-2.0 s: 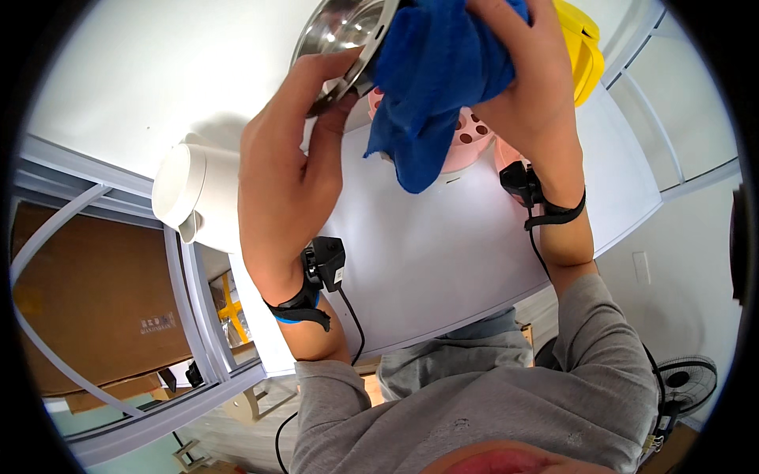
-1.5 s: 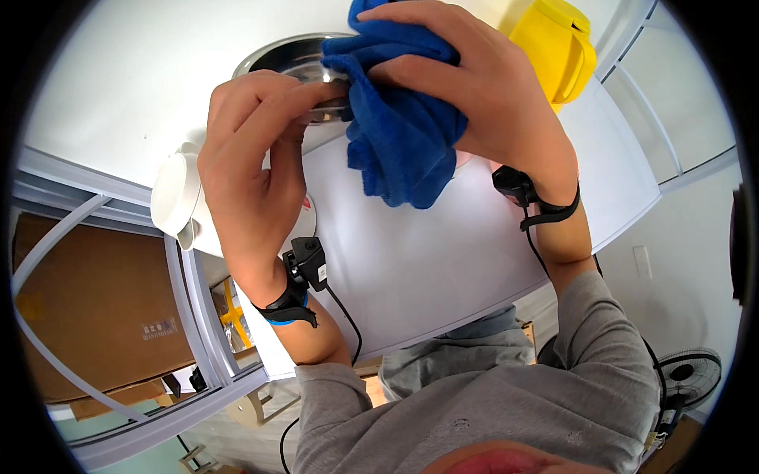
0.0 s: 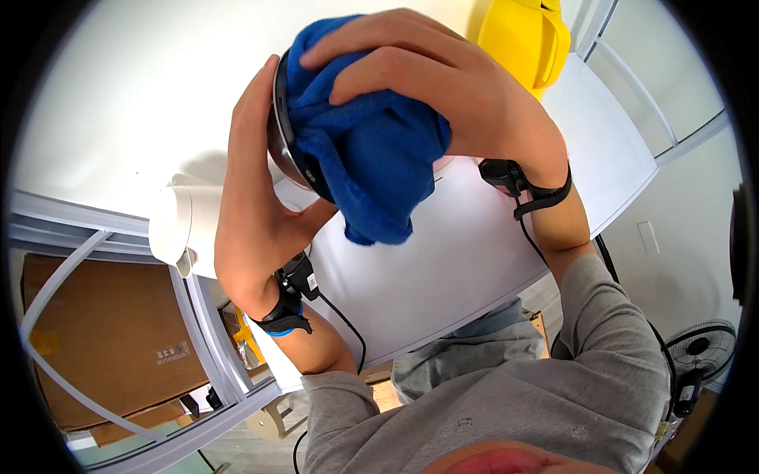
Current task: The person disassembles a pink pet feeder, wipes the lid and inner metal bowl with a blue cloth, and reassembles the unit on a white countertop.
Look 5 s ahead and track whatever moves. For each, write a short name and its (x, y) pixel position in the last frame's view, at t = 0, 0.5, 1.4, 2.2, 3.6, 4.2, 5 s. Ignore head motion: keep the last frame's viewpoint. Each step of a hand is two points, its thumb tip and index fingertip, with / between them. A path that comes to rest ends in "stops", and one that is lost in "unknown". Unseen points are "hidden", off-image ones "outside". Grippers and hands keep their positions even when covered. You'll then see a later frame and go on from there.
stainless steel bowl: (288, 136) (290, 139) (296, 126) (303, 137) (291, 140) (255, 111) (290, 138)
blue cloth: (368, 142) (367, 164) (382, 165) (383, 154) (384, 112) (394, 185) (363, 134)
left hand: (345, 189)/(282, 62) (339, 193)/(287, 70) (335, 192)/(268, 67) (346, 196)/(301, 62) (338, 200)/(219, 79) (309, 162)/(204, 63) (353, 198)/(293, 59)
right hand: (372, 143)/(326, 99) (387, 142)/(330, 113) (412, 131)/(352, 113) (377, 149)/(331, 90) (386, 108)/(340, 53) (397, 184)/(343, 141) (362, 141)/(314, 88)

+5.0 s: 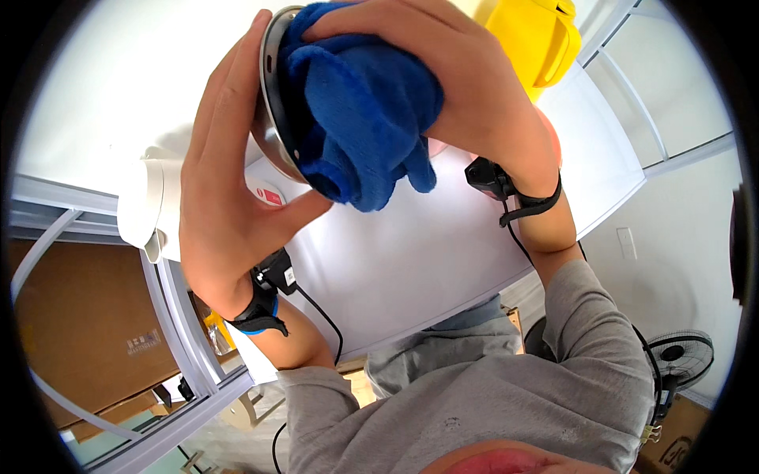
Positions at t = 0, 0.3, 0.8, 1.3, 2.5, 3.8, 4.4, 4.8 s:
stainless steel bowl: (279, 107) (234, 97) (242, 134) (234, 94) (311, 77) (507, 142) (502, 145) (502, 145)
blue cloth: (362, 109) (352, 187) (382, 130) (371, 172) (377, 254) stops
pink perforated container with gray latches: (395, 98) (395, 98) (395, 98) (395, 98) (395, 98) (395, 98) (395, 98) (375, 112)
left hand: (341, 180)/(297, 16) (290, 167)/(203, 33) (276, 162)/(198, 30) (283, 164)/(210, 28) (354, 143)/(250, 13) (349, 161)/(350, 98) (328, 154)/(298, 91) (323, 161)/(313, 107)
right hand: (358, 118)/(316, 52) (359, 155)/(284, 139) (337, 164)/(299, 29) (365, 201)/(305, 140) (379, 147)/(376, 110) (510, 140)/(506, 121) (452, 63)/(435, 45) (449, 79)/(416, 53)

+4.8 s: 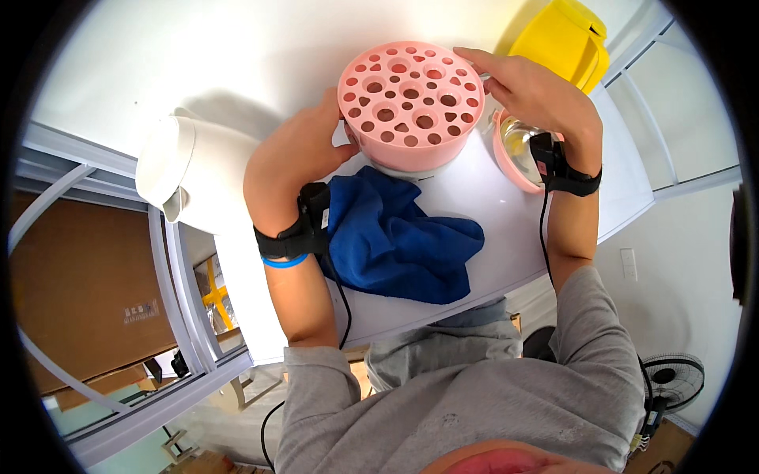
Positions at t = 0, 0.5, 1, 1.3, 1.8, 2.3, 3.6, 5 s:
pink perforated container with gray latches: (410, 104) (407, 101) (404, 101) (406, 101) (404, 99) (402, 102) (381, 101) (324, 52)
left hand: (352, 145)/(349, 92) (358, 143)/(353, 96) (358, 144)/(349, 108) (359, 144)/(351, 113) (352, 147)/(347, 127) (332, 143)/(335, 110) (378, 175)/(355, 95) (369, 139)/(290, 63)
right hand: (483, 82)/(455, 53) (477, 110)/(463, 72) (471, 123)/(439, 86) (470, 123)/(439, 87) (474, 117)/(449, 80) (480, 103)/(462, 81) (462, 110)/(440, 83) (408, 252)/(370, 251)

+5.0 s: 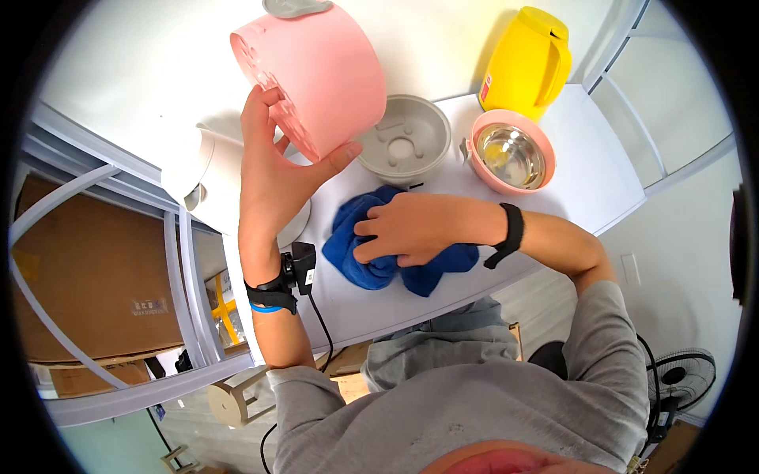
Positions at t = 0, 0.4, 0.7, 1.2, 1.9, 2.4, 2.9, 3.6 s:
blue cloth: (385, 246) (451, 160) (433, 82) (400, 99) (402, 111) (401, 116) (399, 131) (408, 118)
pink perforated container with gray latches: (314, 81) (315, 71) (340, 58) (309, 58) (308, 68) (311, 64) (312, 67) (318, 65)
left hand: (354, 151)/(289, 90) (348, 151)/(285, 82) (366, 141)/(329, 69) (322, 94)/(320, 78) (332, 117)/(295, 64) (318, 101)/(305, 74) (317, 109)/(308, 80) (319, 99)/(313, 77)
right hand: (399, 257)/(362, 255) (475, 123)/(450, 90) (465, 49)/(422, 1) (405, 102)/(369, 53) (397, 101)/(378, 69) (396, 108)/(376, 87) (397, 119)/(367, 104) (409, 101)/(379, 83)

